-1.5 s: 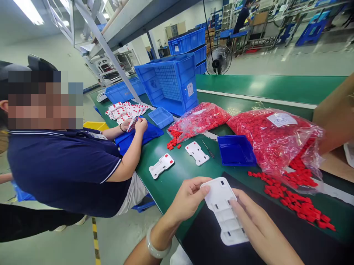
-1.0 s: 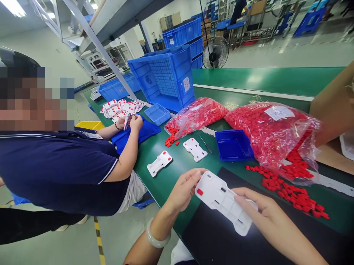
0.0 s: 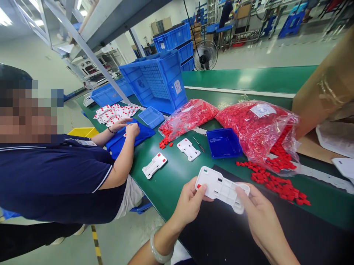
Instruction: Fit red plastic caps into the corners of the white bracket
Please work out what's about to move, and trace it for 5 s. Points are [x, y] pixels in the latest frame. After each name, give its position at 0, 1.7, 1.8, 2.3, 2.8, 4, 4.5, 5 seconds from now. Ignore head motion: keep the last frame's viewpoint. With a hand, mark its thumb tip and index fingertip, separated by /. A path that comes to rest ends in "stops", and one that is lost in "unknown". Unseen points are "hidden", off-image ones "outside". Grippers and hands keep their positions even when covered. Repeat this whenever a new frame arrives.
white plastic bracket: [222, 189] [209, 203] [211, 204] [220, 213] [220, 217] [199, 202] [224, 205] [207, 190]
red plastic cap: hidden hidden hidden hidden hidden [201, 187] [223, 144] [225, 144]
left hand: [207, 184]/[214, 180] [233, 229]/[247, 212] [222, 225]/[230, 201] [219, 217]/[221, 198] [220, 213]/[221, 199] [201, 186]/[206, 190] [218, 202]/[221, 188] [219, 208]/[206, 173]
right hand: [237, 188]/[231, 183] [260, 181]/[257, 169] [287, 184]/[284, 177] outside [240, 167]/[239, 167] [204, 192]/[198, 190] [224, 144]/[225, 144] [225, 145]/[226, 145]

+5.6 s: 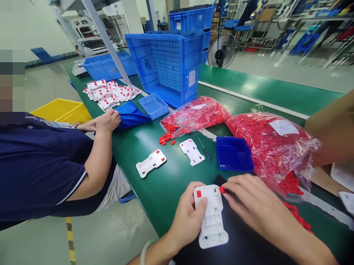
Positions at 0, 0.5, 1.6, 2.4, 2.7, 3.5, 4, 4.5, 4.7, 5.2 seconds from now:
white plastic bracket: [211, 216] [213, 233] hidden [224, 183] [228, 192] [226, 204] [227, 207] [222, 205] [221, 207] [217, 231]
red plastic cap: [222, 190] [224, 205] [229, 194] [237, 202] [241, 213] [238, 219] [243, 221] [242, 223] [243, 226] [242, 236]
left hand: [208, 196]/[206, 193] [216, 212]/[219, 204] [223, 200]/[230, 197] [233, 196]/[233, 184] [233, 203]/[236, 193] [239, 215]/[242, 202] [249, 228]/[248, 208] [240, 220]/[239, 209] [238, 224]/[236, 207] [234, 236]/[224, 221]
right hand: [228, 194]/[224, 189] [231, 212]/[225, 206] [232, 198]/[229, 198] [240, 206]/[238, 203] [250, 220]/[246, 214] [252, 231]/[242, 220] [251, 225]/[251, 215] [245, 225]/[252, 213] [244, 228]/[241, 214] [245, 238]/[245, 229]

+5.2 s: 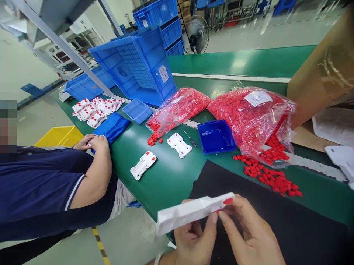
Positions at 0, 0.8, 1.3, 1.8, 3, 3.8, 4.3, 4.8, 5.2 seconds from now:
white plastic bracket: [195, 211] [207, 187] [203, 185] [201, 189] [216, 218] [223, 218] [215, 217] [238, 210] [228, 206]
red plastic cap: [218, 211] [214, 205] [216, 194] [207, 205] hidden [202, 190] [197, 190] [222, 180] hidden
left hand: [212, 212]/[205, 201] [212, 198]/[212, 183] [226, 212]/[230, 203] [202, 208]/[208, 188] [214, 195]/[217, 201] [199, 183]/[202, 199] [195, 184]/[196, 199] [197, 190]/[195, 184] [207, 189]/[207, 193]
right hand: [220, 211]/[219, 204] [237, 208]/[217, 201] [225, 203]/[217, 187] [221, 201]/[211, 192] [225, 203]/[218, 191] [228, 215]/[218, 198] unknown

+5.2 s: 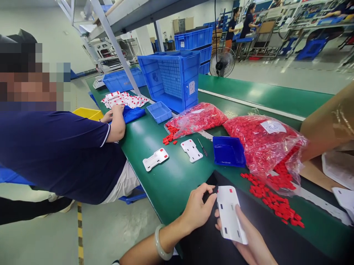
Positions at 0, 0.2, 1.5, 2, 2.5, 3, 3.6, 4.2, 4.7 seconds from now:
white plastic bracket: [231, 214] [231, 215] [242, 213] [231, 220] [247, 218] [226, 219] [233, 216] [255, 219] [237, 219]
red plastic cap: hidden hidden [229, 184] [229, 186] [230, 188] [208, 193] [216, 190] [244, 189] [237, 190]
black cloth mat: [246, 232] [250, 233] [246, 239] [246, 239] [239, 233] [239, 233] [239, 233] [248, 244] [255, 245]
left hand: [213, 194]/[213, 198] [223, 205]/[227, 205] [207, 197]/[208, 205] [215, 203]/[221, 201] [196, 183]/[196, 181] [209, 184]/[203, 200] [201, 194]/[200, 192] [207, 193]/[209, 191] [229, 206]/[233, 199]
right hand: [235, 205]/[219, 205] [235, 206]/[221, 207] [253, 206]/[233, 200] [235, 210]/[218, 210] [258, 207]/[238, 201] [235, 206]/[213, 215] [242, 203]/[221, 203] [262, 214]/[237, 208] [246, 231]/[258, 205]

